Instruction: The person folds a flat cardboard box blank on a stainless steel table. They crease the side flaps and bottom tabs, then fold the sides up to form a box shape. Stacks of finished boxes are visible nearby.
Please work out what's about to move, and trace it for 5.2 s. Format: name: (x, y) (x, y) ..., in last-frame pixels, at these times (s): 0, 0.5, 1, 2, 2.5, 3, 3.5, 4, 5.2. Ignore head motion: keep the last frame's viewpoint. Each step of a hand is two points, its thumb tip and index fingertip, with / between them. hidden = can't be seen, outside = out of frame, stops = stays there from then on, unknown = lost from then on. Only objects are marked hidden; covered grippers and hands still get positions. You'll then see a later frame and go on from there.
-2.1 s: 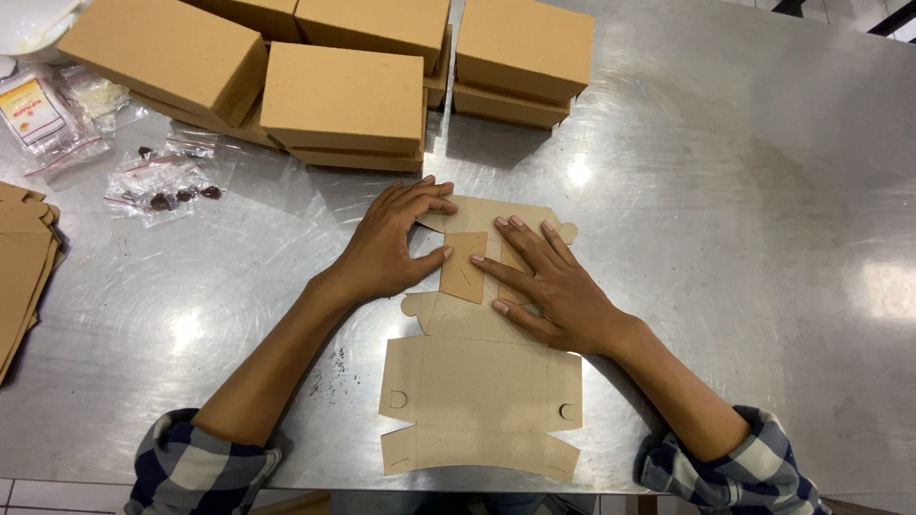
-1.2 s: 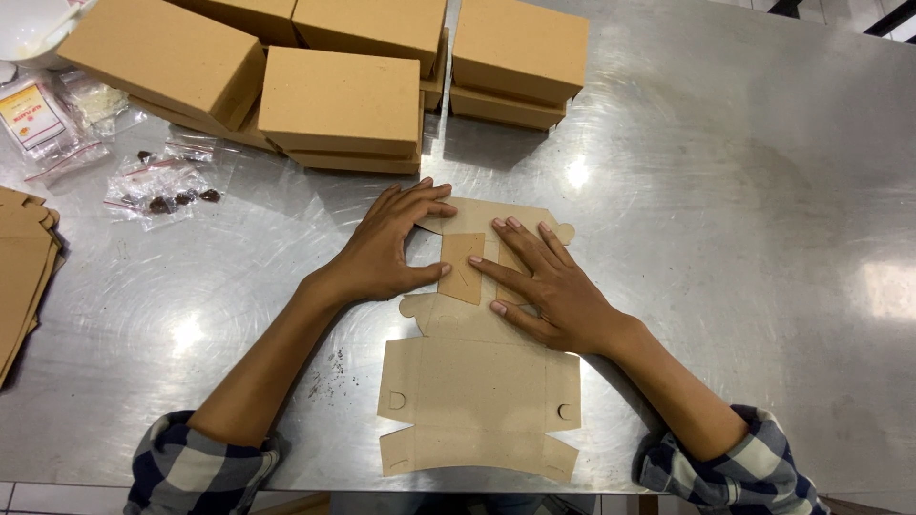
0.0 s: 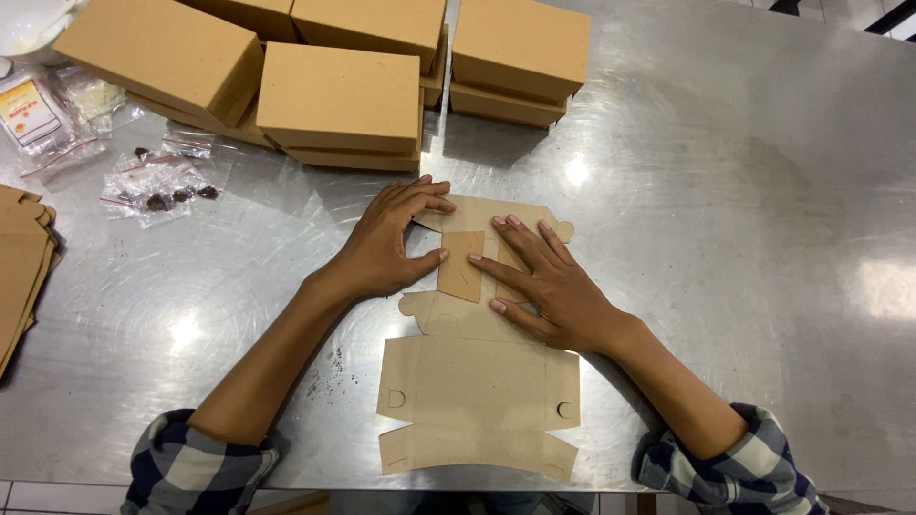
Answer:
left hand: (441, 254)/(453, 215) (447, 277)/(456, 216) (447, 267)/(454, 215) (443, 263)/(454, 216) (444, 281)/(456, 217) (445, 272)/(456, 217) (443, 269)/(456, 217) stops

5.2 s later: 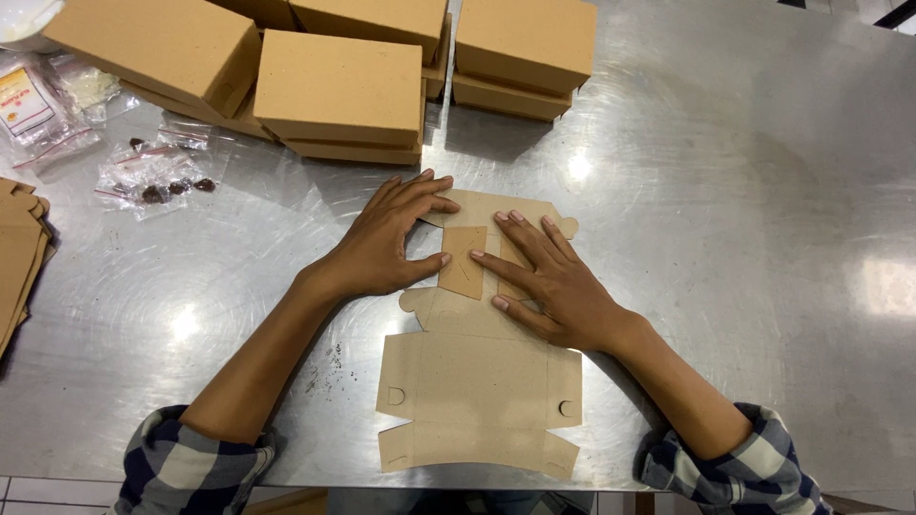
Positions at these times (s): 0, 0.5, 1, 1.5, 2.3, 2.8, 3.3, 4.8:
left hand: (446, 260)/(456, 214) (446, 259)/(459, 213) (445, 259)/(457, 215) (444, 263)/(457, 214) (447, 275)/(458, 214) (449, 256)/(475, 218) (465, 287)/(507, 272) (491, 306)/(520, 265)
right hand: (495, 300)/(471, 259) (496, 299)/(471, 259) (497, 299)/(472, 261) (496, 300)/(471, 260) (496, 299)/(471, 259) (510, 287)/(502, 222) (524, 292)/(539, 193) (539, 299)/(553, 184)

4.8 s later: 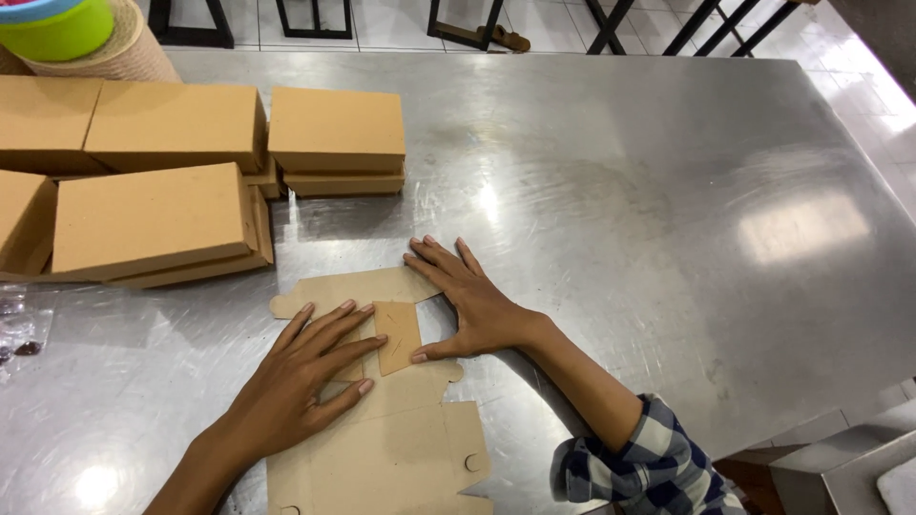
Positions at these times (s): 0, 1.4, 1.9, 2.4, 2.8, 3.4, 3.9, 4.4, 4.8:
right hand: (416, 364)/(401, 253) (411, 327)/(405, 257) (411, 307)/(408, 257) (412, 340)/(403, 259) (409, 343)/(401, 262) (411, 315)/(402, 262) (410, 324)/(401, 263) stops

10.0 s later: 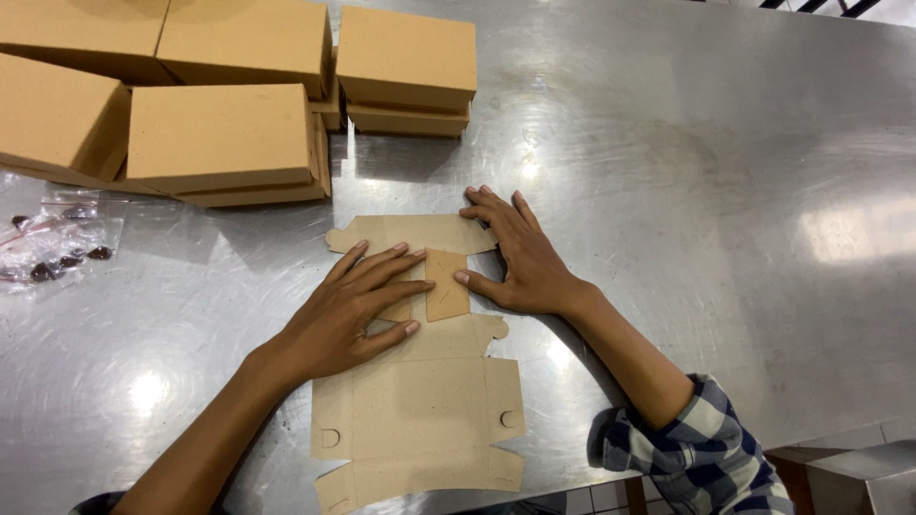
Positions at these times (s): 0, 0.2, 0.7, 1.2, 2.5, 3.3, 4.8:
left hand: (417, 326)/(434, 288) (417, 327)/(432, 289) (418, 326)/(433, 288) (423, 345)/(433, 289) (433, 346)/(443, 298) stops
right hand: (453, 276)/(459, 215) (453, 276)/(456, 217) (454, 273)/(456, 216) (455, 273)/(456, 216) (455, 269)/(461, 224) (461, 256)/(464, 229) (462, 254)/(461, 228)

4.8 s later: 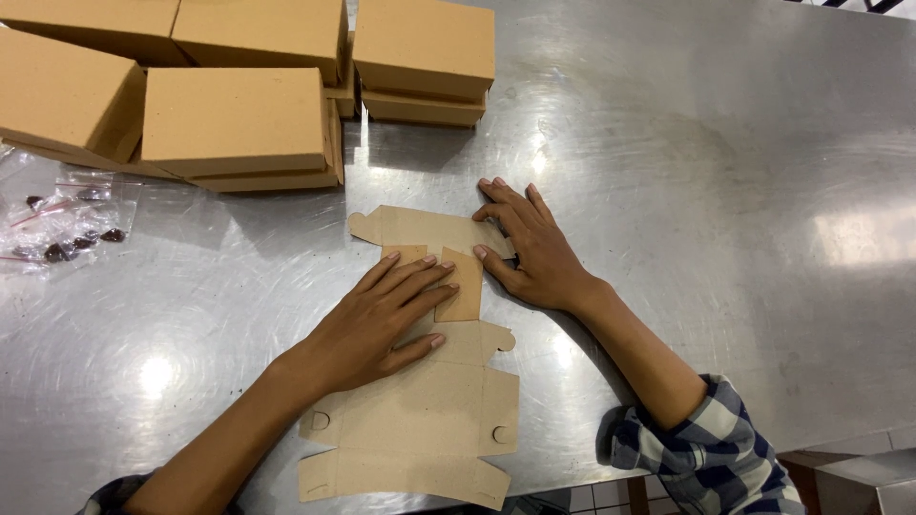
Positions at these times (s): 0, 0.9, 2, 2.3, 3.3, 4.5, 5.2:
flat brown cardboard box blank: (419, 358) (419, 357) (418, 359) (416, 345) (435, 285) (414, 335) (416, 368)
left hand: (444, 338)/(456, 290) (444, 338)/(456, 290) (409, 292)/(409, 237) (374, 254)/(376, 216) (445, 382)/(477, 390) (477, 373)/(475, 290) (453, 371)/(398, 306)
right hand: (474, 246)/(474, 220) (467, 271)/(469, 220) (479, 282)/(473, 254) (508, 255)/(495, 252) (541, 224)/(526, 250) (515, 266)/(502, 252) outside

